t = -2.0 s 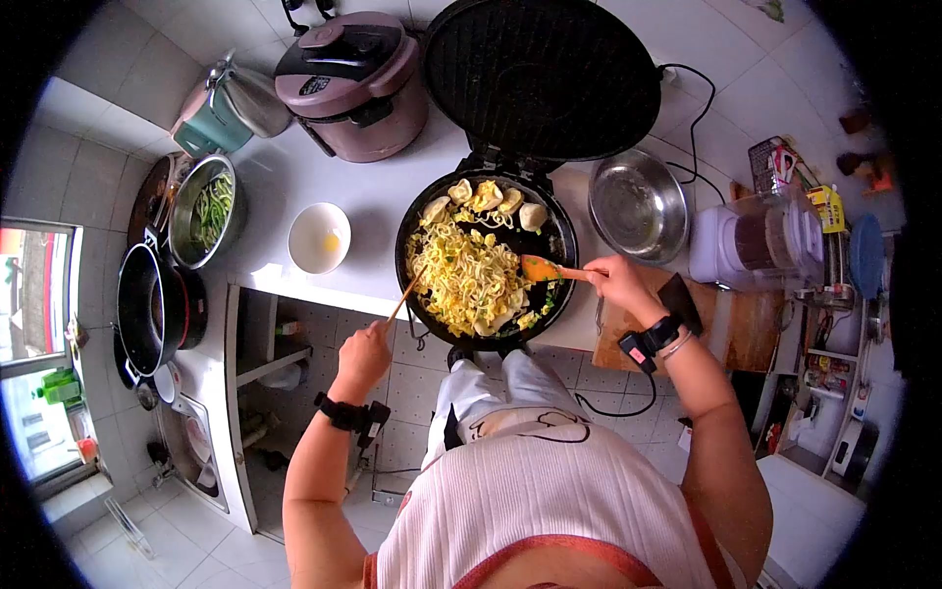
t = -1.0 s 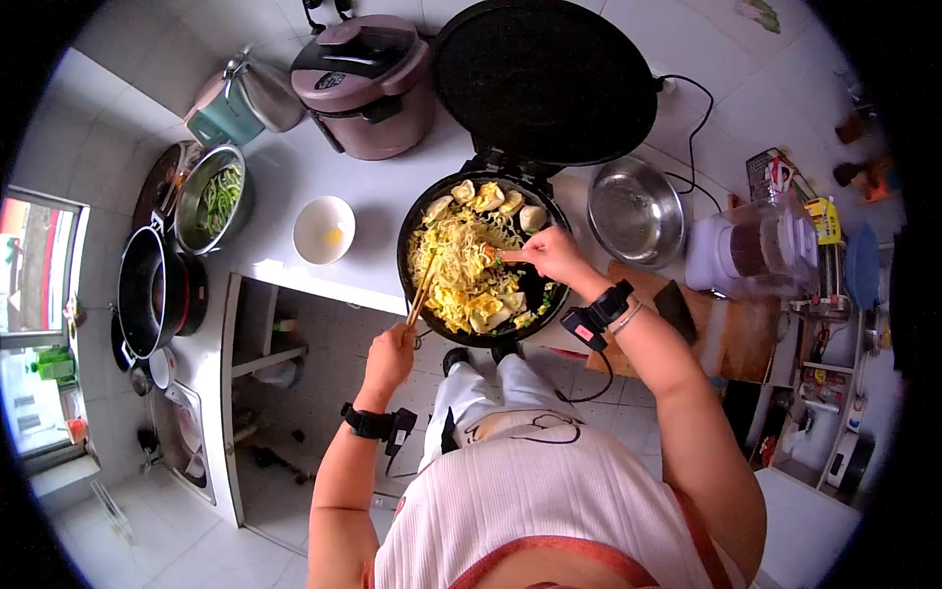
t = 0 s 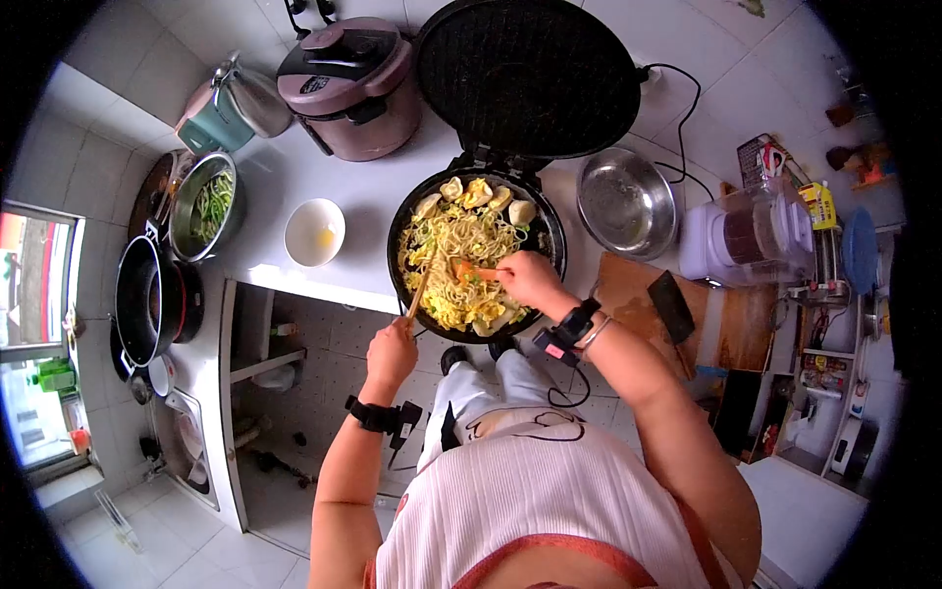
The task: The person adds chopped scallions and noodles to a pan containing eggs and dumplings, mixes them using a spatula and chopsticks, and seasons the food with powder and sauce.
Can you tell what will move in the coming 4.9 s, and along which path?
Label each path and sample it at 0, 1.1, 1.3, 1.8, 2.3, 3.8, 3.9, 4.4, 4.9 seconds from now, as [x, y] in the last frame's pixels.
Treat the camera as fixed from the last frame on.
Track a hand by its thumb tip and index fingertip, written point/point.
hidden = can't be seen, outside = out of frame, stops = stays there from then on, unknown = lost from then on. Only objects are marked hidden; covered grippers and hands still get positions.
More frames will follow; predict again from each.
pair of wooden chopsticks: [419, 294] [443, 305] [431, 300] [406, 280] [408, 277] [318, 236] stops
wooden spatula: [481, 272] [510, 288] [538, 273] [545, 256] [547, 263] [536, 257] stops
left hand: [407, 332]/[407, 327] [426, 340]/[423, 337] [418, 337]/[415, 336] [399, 307]/[393, 302] [392, 309]/[387, 291] [551, 355]/[544, 330] [592, 362]/[585, 340] [675, 356]/[665, 341] [727, 367]/[723, 359]
right hand: [500, 272]/[504, 275] [533, 291]/[536, 293] [571, 284]/[570, 283] [569, 284]/[571, 281] [578, 318]/[593, 294] [712, 373]/[714, 368] [722, 364]/[724, 359] [737, 390]/[738, 385] [795, 386]/[797, 392]

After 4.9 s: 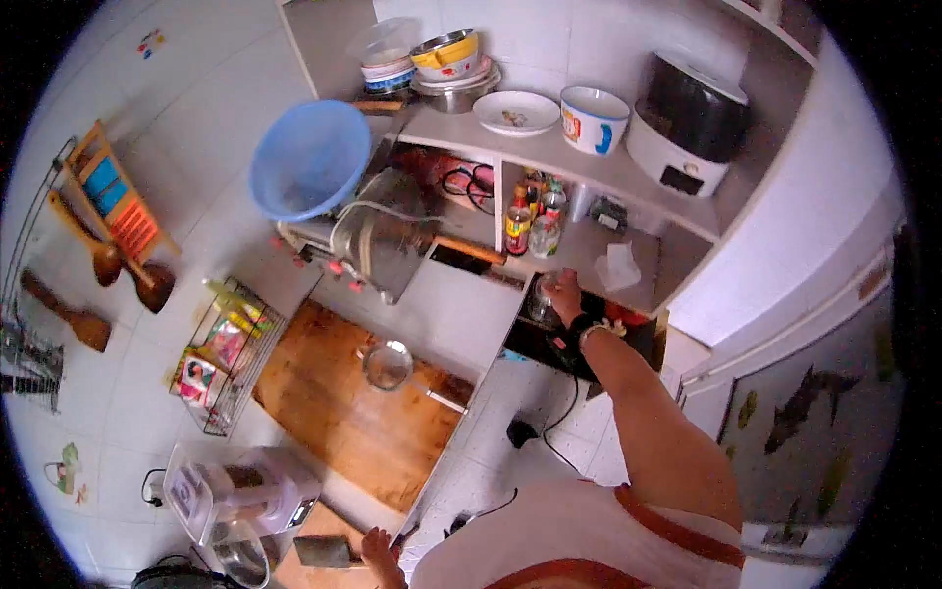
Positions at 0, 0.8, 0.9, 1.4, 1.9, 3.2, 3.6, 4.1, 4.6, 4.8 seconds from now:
glass seasoning jar: [545, 236] [489, 327] [451, 415] outside outside outside outside stops
long seasoning spoon: hidden hidden [442, 375] outside outside outside outside outside outside outside
left hand: [381, 534]/[377, 527] [447, 472]/[408, 463] [469, 476]/[398, 464] outside outside outside outside outside stops
right hand: [538, 287]/[555, 273] [501, 351]/[483, 306] [471, 439]/[436, 390] outside outside outside outside outside outside outside

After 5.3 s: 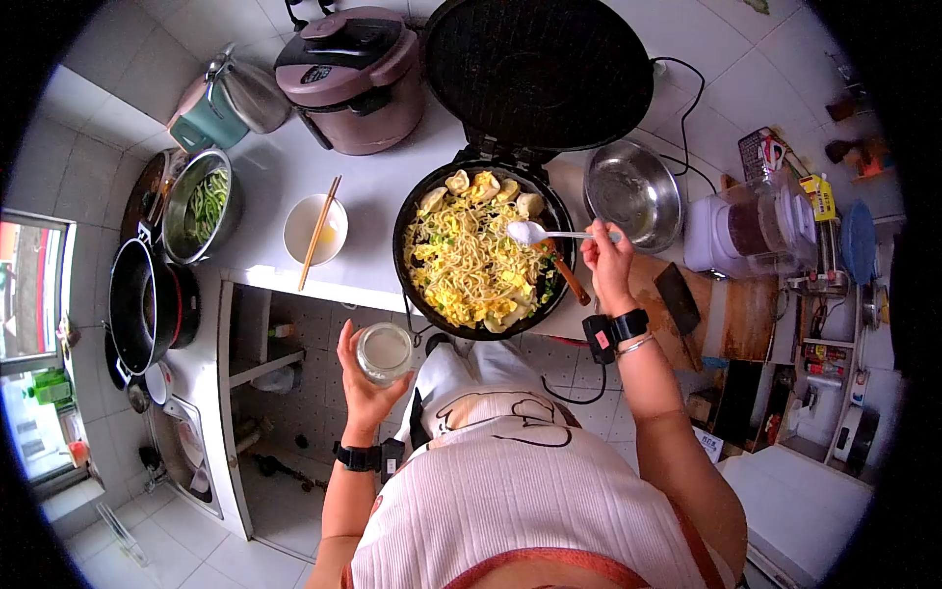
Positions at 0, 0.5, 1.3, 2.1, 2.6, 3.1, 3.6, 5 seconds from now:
glass seasoning jar: [384, 353] [394, 343] [376, 330] [376, 336] [401, 329] [429, 316] [480, 327] [770, 419]
long seasoning spoon: [556, 234] [563, 238] [568, 271] [551, 262] [554, 257] [560, 257] [532, 316] [781, 426]
left hand: [412, 374]/[351, 324] [420, 368]/[361, 314] [408, 353]/[340, 304] [406, 359]/[339, 311] [425, 358]/[366, 295] [446, 348]/[395, 276] [481, 362]/[459, 276] [746, 362]/[741, 343]
right hand: [598, 223]/[589, 234] [606, 228]/[597, 239] [614, 253]/[605, 266] [594, 247]/[586, 260] [596, 244]/[590, 259] [609, 243]/[601, 257] [548, 301]/[544, 301] [765, 419]/[782, 418]

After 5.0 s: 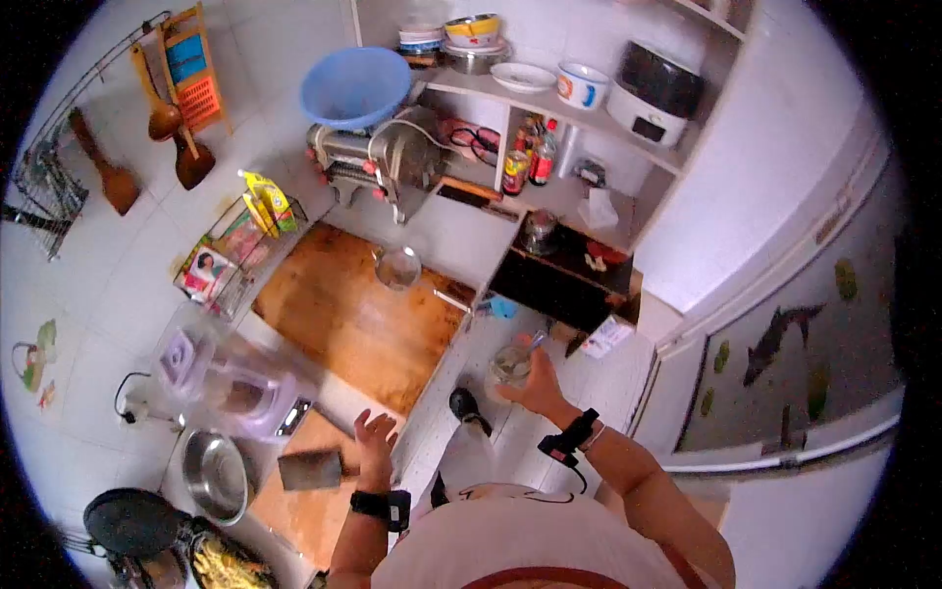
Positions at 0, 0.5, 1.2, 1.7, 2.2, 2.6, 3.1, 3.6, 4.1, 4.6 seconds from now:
glass seasoning jar: [512, 367] [469, 218] [437, 201] [437, 201] [437, 201] [437, 201] [437, 201] [437, 201] hidden hidden
steel sauce cup: [539, 233] [539, 233] [539, 233] [540, 233] [545, 223] [535, 238] [450, 410] outside outside outside
round steel lid: [540, 224] [540, 224] [540, 224] [541, 225] [545, 218] [537, 219] [403, 323] hidden hidden hidden
small metal sauce spoon: hidden hidden hidden hidden hidden hidden [454, 389] [380, 574] outside outside
left hand: [383, 424]/[369, 411] [380, 334]/[374, 332] [468, 271]/[467, 272] [526, 245]/[533, 249] [536, 242]/[540, 245] [528, 264]/[532, 273] [469, 437]/[482, 435] outside outside outside
right hand: [500, 387]/[523, 338] [460, 230]/[474, 200] [483, 234]/[481, 224] [574, 241]/[571, 243] [580, 231]/[577, 228] [541, 231]/[538, 225] [413, 313]/[410, 319] [376, 403]/[358, 400] outside outside

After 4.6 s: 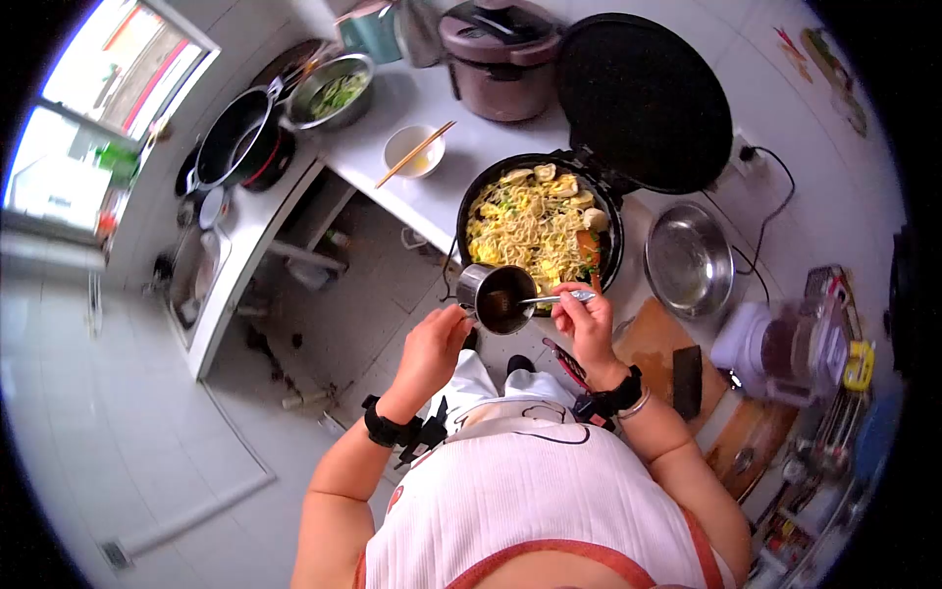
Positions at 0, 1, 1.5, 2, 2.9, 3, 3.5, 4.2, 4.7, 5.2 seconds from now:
steel sauce cup: [497, 297] [388, 228] [418, 224] [451, 217] [515, 229] [516, 229] [434, 219] [421, 225] [450, 228] [489, 233]
small metal sauce spoon: [548, 299] [548, 217] [548, 236] [567, 246] [565, 261] [569, 259] [599, 244] [569, 266] [561, 241] [540, 259]
left hand: [463, 324]/[458, 328] [379, 262]/[377, 280] [403, 257]/[401, 273] [433, 245]/[428, 254] [484, 250]/[481, 249] [482, 250]/[480, 251] [412, 250]/[408, 264] [404, 255]/[400, 271] [430, 256]/[426, 265] [467, 255]/[464, 254]
right hand: [565, 296]/[555, 294] [563, 220]/[559, 219] [560, 246]/[559, 240] [596, 252]/[589, 248] [592, 265]/[582, 261] [601, 265]/[591, 261] [618, 247]/[611, 245] [578, 270]/[576, 268] [577, 251]/[573, 246] [547, 258]/[541, 257]

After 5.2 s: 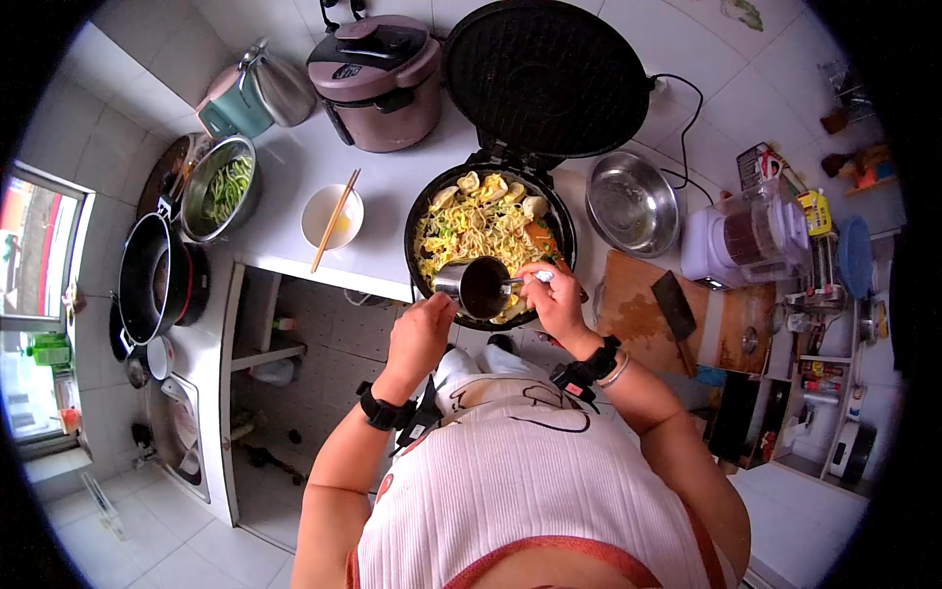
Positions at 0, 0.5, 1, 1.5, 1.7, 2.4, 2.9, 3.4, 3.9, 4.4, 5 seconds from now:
steel sauce cup: [475, 287] [469, 276] [402, 301] [413, 295] [420, 295] [532, 319] [671, 376] [728, 358] [769, 350] [793, 382] [798, 404]
round steel lid: [749, 340] [749, 340] [749, 340] [749, 340] [749, 340] [749, 340] [749, 340] [742, 338] [798, 354] [813, 380] [817, 405]
small metal sauce spoon: [520, 280] [529, 264] [539, 227] [511, 258] [522, 245] [568, 311] [693, 367] [741, 348] [781, 343] [802, 387] [805, 413]
left hand: [451, 308]/[445, 307] [444, 300]/[437, 300] [385, 328]/[382, 335] [393, 324]/[391, 328] [394, 322]/[393, 330] [502, 333]/[494, 347] [657, 382]/[644, 392] [720, 364]/[712, 376] [764, 352]/[760, 356] [789, 379]/[785, 380] [796, 403]/[792, 403]
right hand: [527, 276]/[518, 277] [562, 252]/[552, 254] [552, 222]/[546, 222] [520, 267]/[512, 257] [540, 243]/[533, 240] [632, 340]/[628, 330] [707, 400]/[703, 401] [736, 344]/[731, 348] [793, 366]/[791, 368] [804, 386]/[805, 383] [808, 409]/[811, 406]

